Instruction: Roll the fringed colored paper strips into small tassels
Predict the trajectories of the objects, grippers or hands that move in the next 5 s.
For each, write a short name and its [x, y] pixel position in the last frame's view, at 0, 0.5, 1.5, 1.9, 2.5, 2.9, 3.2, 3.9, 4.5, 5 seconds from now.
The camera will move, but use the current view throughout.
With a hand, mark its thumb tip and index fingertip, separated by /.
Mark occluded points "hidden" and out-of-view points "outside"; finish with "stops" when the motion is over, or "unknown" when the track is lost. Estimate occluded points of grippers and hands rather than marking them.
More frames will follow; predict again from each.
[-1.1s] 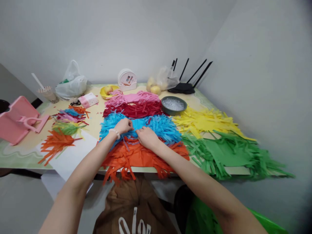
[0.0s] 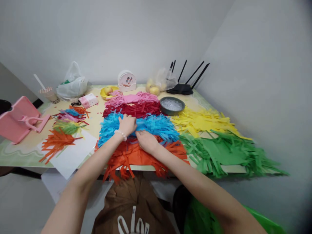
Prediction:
blue fringed paper strip: [139, 125] [124, 117] hidden hidden [121, 145] [132, 147] [134, 146] [136, 152] [134, 148] [134, 150]
left hand: [135, 124]/[135, 125] [114, 108]/[115, 107] unknown
right hand: [139, 137]/[136, 136] [130, 134]/[130, 127] [126, 132]/[128, 127] [124, 134]/[126, 130] [130, 138]/[124, 134] [145, 141]/[144, 142] [158, 144]/[148, 147] [161, 159]/[141, 144] [146, 147]/[149, 146] [149, 147]/[152, 153]

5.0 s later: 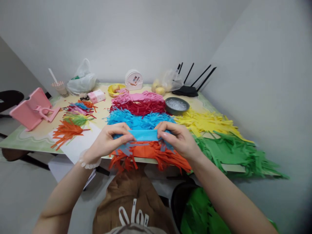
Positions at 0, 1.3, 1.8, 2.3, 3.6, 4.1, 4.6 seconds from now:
blue fringed paper strip: [144, 135] [142, 133] [142, 133] [143, 141] [120, 120] [119, 130] [135, 136]
left hand: [134, 137]/[134, 139] [133, 135]/[133, 134] [133, 135]/[136, 134] [138, 141]/[141, 141] [106, 107]/[107, 107] [115, 119]/[115, 117] [141, 123]/[142, 126]
right hand: [157, 133]/[159, 139] [152, 133]/[150, 134] [151, 134]/[150, 133] [154, 144]/[146, 149] [168, 94]/[165, 96] [171, 97]/[173, 97] [147, 122]/[147, 124]

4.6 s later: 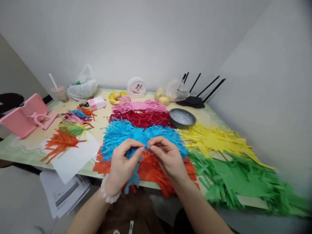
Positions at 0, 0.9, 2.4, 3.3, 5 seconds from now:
blue fringed paper strip: [134, 164] [116, 227] [22, 168] [55, 146] [55, 153]
small clear plastic ring: [147, 147] [138, 169] hidden hidden hidden
left hand: [143, 147]/[144, 150] [137, 174]/[135, 170] [57, 150]/[63, 146] [73, 150]/[80, 145] unknown
right hand: [150, 147]/[149, 146] [137, 170]/[138, 168] [137, 160]/[136, 158] [148, 153]/[147, 154] [134, 122]/[135, 121]

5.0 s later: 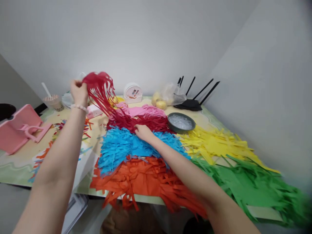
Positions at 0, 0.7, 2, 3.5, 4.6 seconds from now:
dark red fringed paper strip: hidden [137, 178] [160, 201] [152, 197] [154, 192]
right hand: [133, 130]/[133, 128] [147, 173]/[147, 173] [207, 199]/[175, 203] [172, 196]/[168, 192] [173, 191]/[166, 181]

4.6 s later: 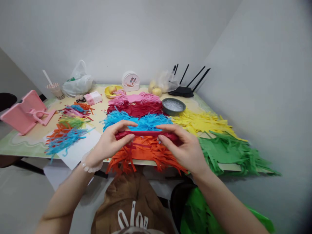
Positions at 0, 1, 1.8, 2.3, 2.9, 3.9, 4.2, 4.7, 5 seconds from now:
dark red fringed paper strip: [145, 134] [145, 137] [146, 136] [144, 140] [148, 135] [122, 112] [123, 111] [130, 112] [134, 123]
small clear plastic ring: hidden hidden hidden hidden hidden hidden hidden [157, 108] [144, 123]
left hand: [135, 136]/[137, 131] [134, 137]/[130, 142] [136, 137]/[139, 134] [133, 142]/[135, 147] [135, 141]/[146, 141] [107, 98]/[109, 101] [114, 101]/[114, 103] [134, 111]/[134, 113] [140, 124]/[142, 125]
right hand: [159, 137]/[155, 132] [164, 141]/[157, 143] [157, 138]/[152, 136] [160, 143]/[151, 146] [148, 143]/[142, 146] [167, 98]/[166, 99] [168, 104]/[169, 102] [156, 105]/[157, 100] [146, 121]/[150, 117]

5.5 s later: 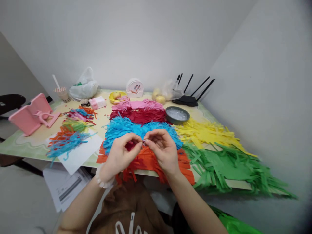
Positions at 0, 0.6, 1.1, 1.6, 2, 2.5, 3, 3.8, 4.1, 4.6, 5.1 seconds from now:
dark red fringed paper strip: [133, 152] [133, 159] [131, 159] [129, 160] [107, 168] [58, 148] [56, 142] stops
pink fringed paper strip: [138, 105] [138, 105] [138, 105] [138, 105] [138, 105] [138, 105] [138, 105] [144, 102] [142, 102] [141, 92] [129, 87]
left hand: [140, 143]/[142, 145] [140, 144]/[141, 144] [138, 144]/[137, 145] [135, 144]/[136, 145] [94, 152]/[95, 153] [82, 146]/[84, 146] [104, 119]/[106, 124] [142, 105]/[141, 104] [141, 102]/[139, 100] [131, 87]/[131, 87] unknown
right hand: [144, 141]/[149, 137] [143, 141]/[148, 138] [141, 143]/[144, 139] [140, 140]/[140, 142] [136, 148]/[135, 140] [134, 150]/[132, 150] [148, 106]/[148, 108] [145, 104]/[146, 103] [144, 101]/[144, 102] [134, 110]/[134, 108] [133, 104]/[134, 102]

